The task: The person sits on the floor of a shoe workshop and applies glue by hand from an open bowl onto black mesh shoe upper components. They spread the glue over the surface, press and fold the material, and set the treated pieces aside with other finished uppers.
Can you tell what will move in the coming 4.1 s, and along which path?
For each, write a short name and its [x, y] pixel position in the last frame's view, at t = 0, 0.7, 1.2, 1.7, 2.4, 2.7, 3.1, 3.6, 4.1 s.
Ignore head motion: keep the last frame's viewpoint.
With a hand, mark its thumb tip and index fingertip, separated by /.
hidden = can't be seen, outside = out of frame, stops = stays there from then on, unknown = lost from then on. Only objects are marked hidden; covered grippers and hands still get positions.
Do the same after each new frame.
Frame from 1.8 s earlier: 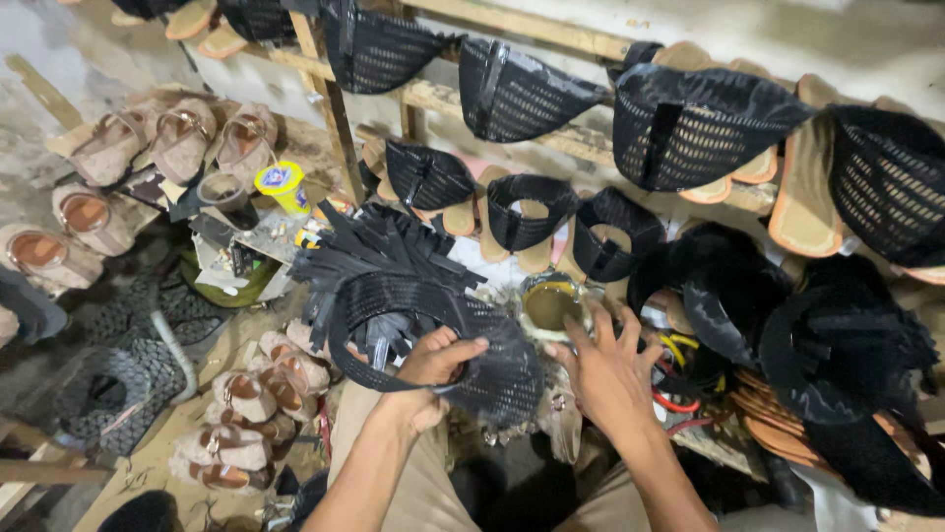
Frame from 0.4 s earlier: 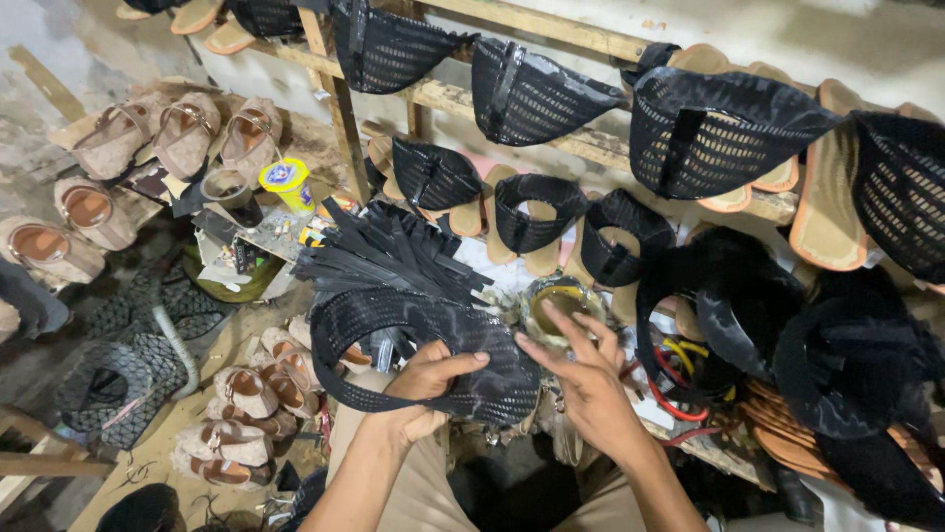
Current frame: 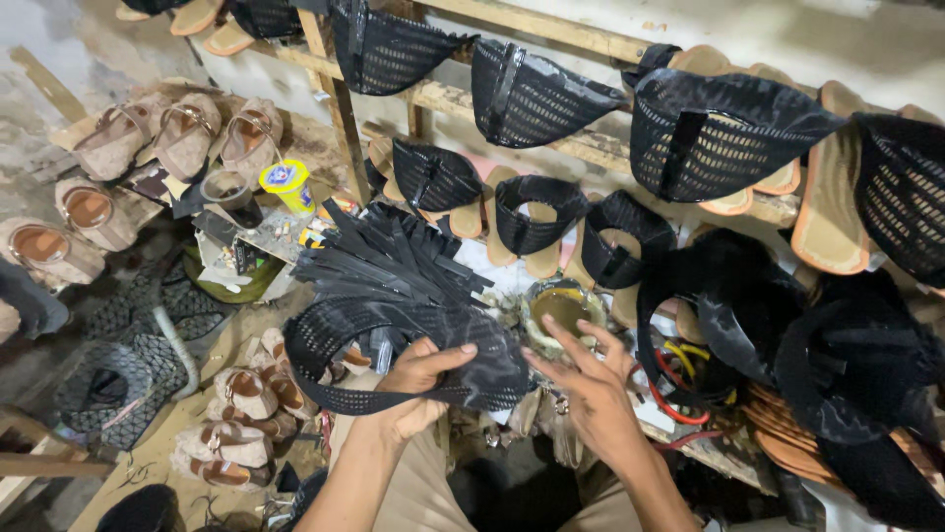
black mesh shoe upper: [425, 337] [427, 341] [421, 336] [417, 338] [416, 335] [418, 329] [434, 312] stops
left hand: [470, 350]/[483, 342] [480, 351]/[494, 350] [482, 351]/[499, 344] [477, 337]/[493, 336] [469, 329]/[486, 334] [458, 310]/[472, 304] [479, 330]/[457, 357] [481, 343]/[461, 355] [472, 336]/[454, 354]
right hand: [573, 379]/[523, 353] [557, 345]/[555, 332] [569, 371]/[524, 341] [559, 383]/[521, 334] [560, 386]/[515, 338] [539, 365]/[554, 313] [543, 337]/[558, 299] [548, 353]/[536, 312] [558, 380]/[523, 337]

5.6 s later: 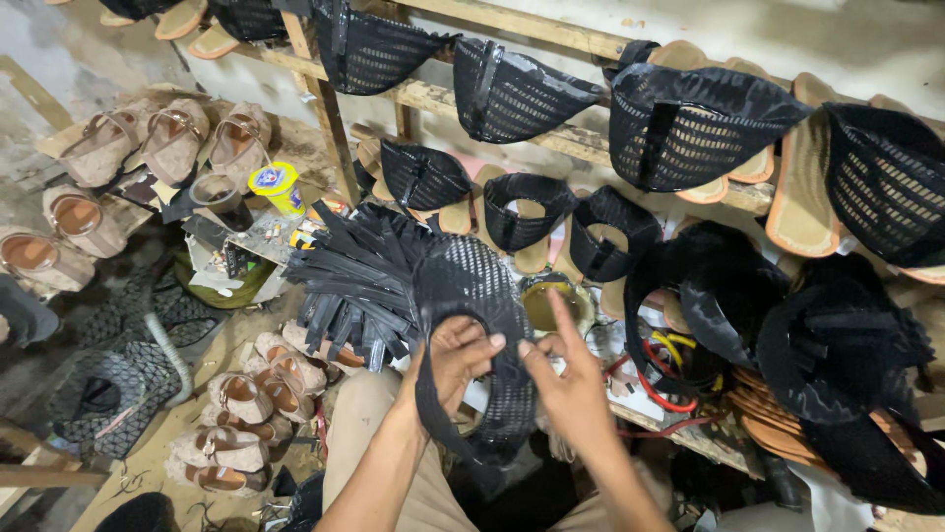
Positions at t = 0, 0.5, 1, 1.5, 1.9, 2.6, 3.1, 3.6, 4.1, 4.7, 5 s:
black mesh shoe upper: [480, 310] [464, 312] [470, 316] [469, 309] [460, 308] [475, 312] [460, 296] [454, 297] [449, 303] [463, 303] [446, 293]
left hand: [498, 339]/[483, 326] [488, 346]/[473, 346] [492, 352]/[457, 352] [488, 346]/[475, 339] [470, 315]/[456, 332] [493, 344]/[496, 339] [472, 324]/[480, 313] [477, 318]/[479, 324] [463, 317]/[465, 308] [481, 323]/[491, 320] [468, 311]/[480, 312]
right hand: [521, 351]/[550, 291] [560, 328]/[566, 322] [549, 368]/[515, 320] [564, 383]/[530, 325] [549, 355]/[549, 314] [557, 368]/[522, 313] [558, 376]/[515, 347] [545, 384]/[511, 366] [549, 365]/[538, 332] [545, 371]/[512, 323] [546, 402]/[506, 375]

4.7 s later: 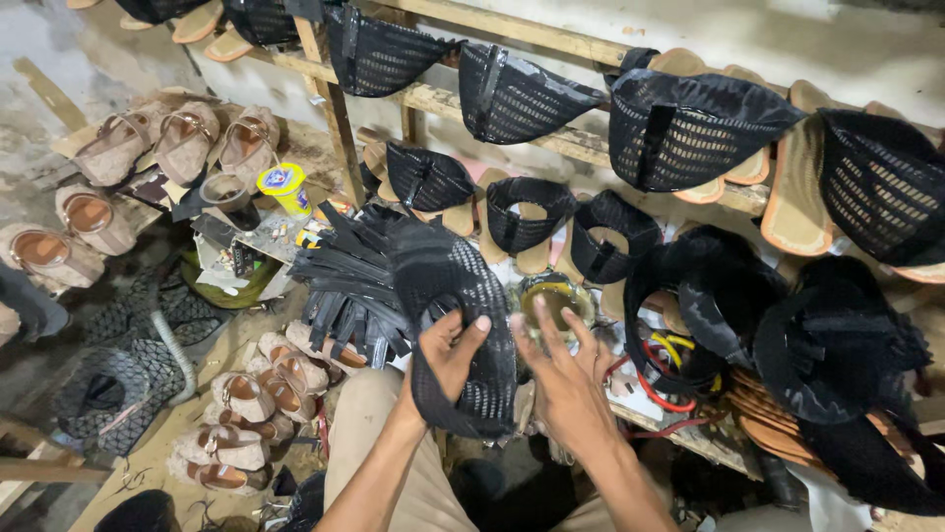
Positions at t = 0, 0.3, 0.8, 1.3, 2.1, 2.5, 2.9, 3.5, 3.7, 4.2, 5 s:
black mesh shoe upper: [465, 303] [448, 293] [481, 314] [476, 347] [454, 318] [466, 300] [336, 301] outside outside outside [284, 530]
left hand: [482, 323]/[493, 320] [470, 310]/[482, 312] [494, 334]/[500, 330] [491, 354]/[496, 326] [468, 320]/[469, 314] [461, 311]/[460, 291] [284, 319]/[292, 306] outside outside outside outside
right hand: [545, 371]/[513, 323] [546, 402]/[506, 374] [570, 365]/[530, 324] [549, 420]/[510, 407] [531, 421]/[495, 397] [488, 376]/[604, 310] [460, 313]/[554, 249] [540, 397]/[547, 364] [540, 389]/[545, 356] [555, 407]/[562, 375] [599, 440]/[603, 403]

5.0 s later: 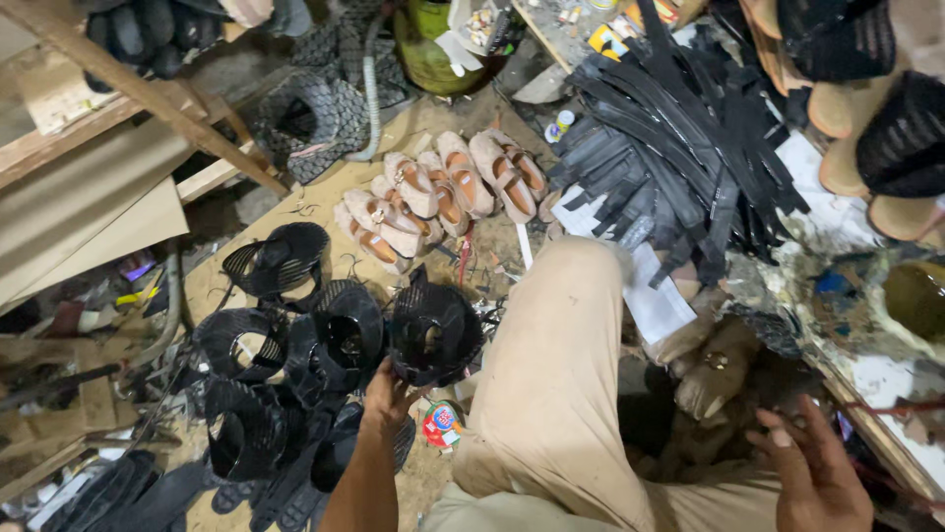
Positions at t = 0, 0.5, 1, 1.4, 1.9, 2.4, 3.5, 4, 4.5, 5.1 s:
black mesh shoe upper: [431, 331] [454, 327] stops
black mesh shoe upper: hidden hidden outside outside outside outside [751, 352] [632, 276] [691, 305] [763, 319]
left hand: [389, 346]/[405, 339] [371, 343]/[368, 338] [645, 289]/[651, 272] [855, 504]/[883, 480] outside [825, 357]/[841, 369] [751, 299]/[761, 264] [718, 298]/[721, 268] [775, 308]/[790, 267] [793, 320]/[808, 274]
right hand: [780, 437]/[805, 404] [764, 432]/[787, 393] outside outside outside outside [854, 353]/outside [880, 318]/[885, 314] [843, 380]/[855, 319] [873, 409]/[857, 362]

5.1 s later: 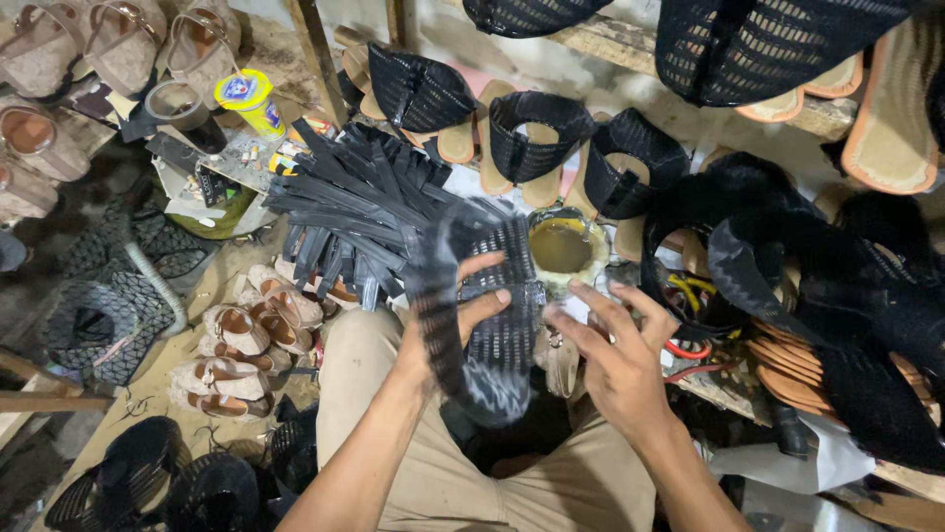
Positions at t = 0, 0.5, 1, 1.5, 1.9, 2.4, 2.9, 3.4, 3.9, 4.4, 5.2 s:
black mesh shoe upper: [475, 313] [491, 333] [472, 328] [484, 360] [465, 374] [457, 370] [492, 313] [491, 344] [497, 349] [484, 360] [482, 358]
left hand: [505, 300]/[504, 260] [506, 313]/[511, 271] [499, 290]/[488, 254] [497, 292]/[493, 267] [507, 307]/[501, 261] [502, 301]/[497, 253] [487, 284]/[472, 237] [501, 308]/[497, 292] [515, 300]/[510, 266] [502, 294]/[493, 245] [502, 293]/[485, 234]
right hand: [590, 333]/[543, 311] [590, 332]/[537, 294] [576, 332]/[532, 294] [557, 290]/[562, 272] [573, 323]/[526, 281] [576, 329]/[540, 279] [567, 342]/[556, 301] [549, 276]/[565, 238] [566, 307]/[541, 264] [584, 322]/[541, 298] [582, 336]/[537, 290]

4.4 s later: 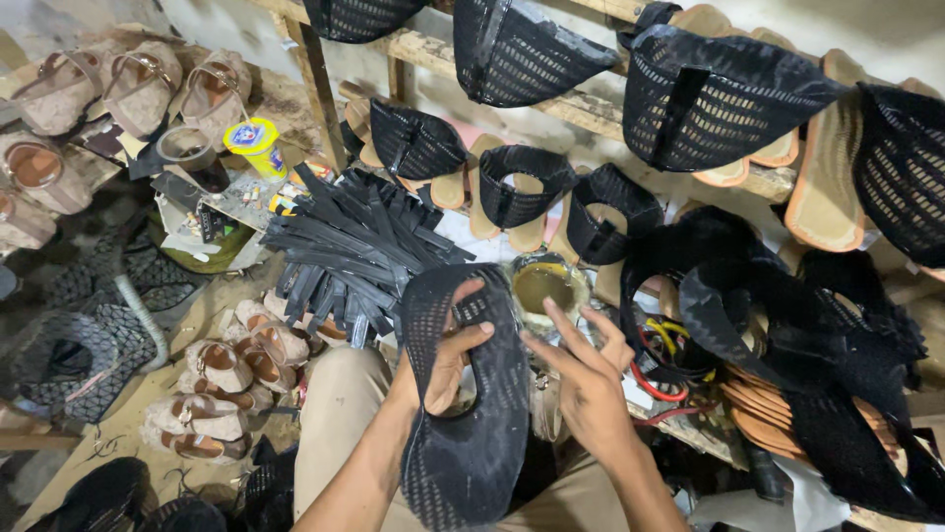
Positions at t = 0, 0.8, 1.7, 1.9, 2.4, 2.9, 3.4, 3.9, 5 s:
black mesh shoe upper: [470, 399] [467, 397] [469, 376] [461, 375] [468, 376] [461, 368] [483, 307] [464, 309] [458, 318]
left hand: [489, 334]/[481, 286] [488, 332]/[473, 275] [488, 343]/[481, 305] [482, 342]/[476, 303] [490, 336]/[483, 295] [485, 328]/[475, 286] [477, 308]/[466, 305] [486, 313]/[469, 296] [480, 304]/[490, 297]
right hand: [567, 363]/[525, 338] [565, 377]/[522, 330] [540, 309]/[553, 295] [545, 324]/[545, 311] [568, 367]/[522, 332] [561, 368]/[515, 328] [546, 341]/[588, 281] [543, 304]/[552, 291] [564, 354]/[522, 307]

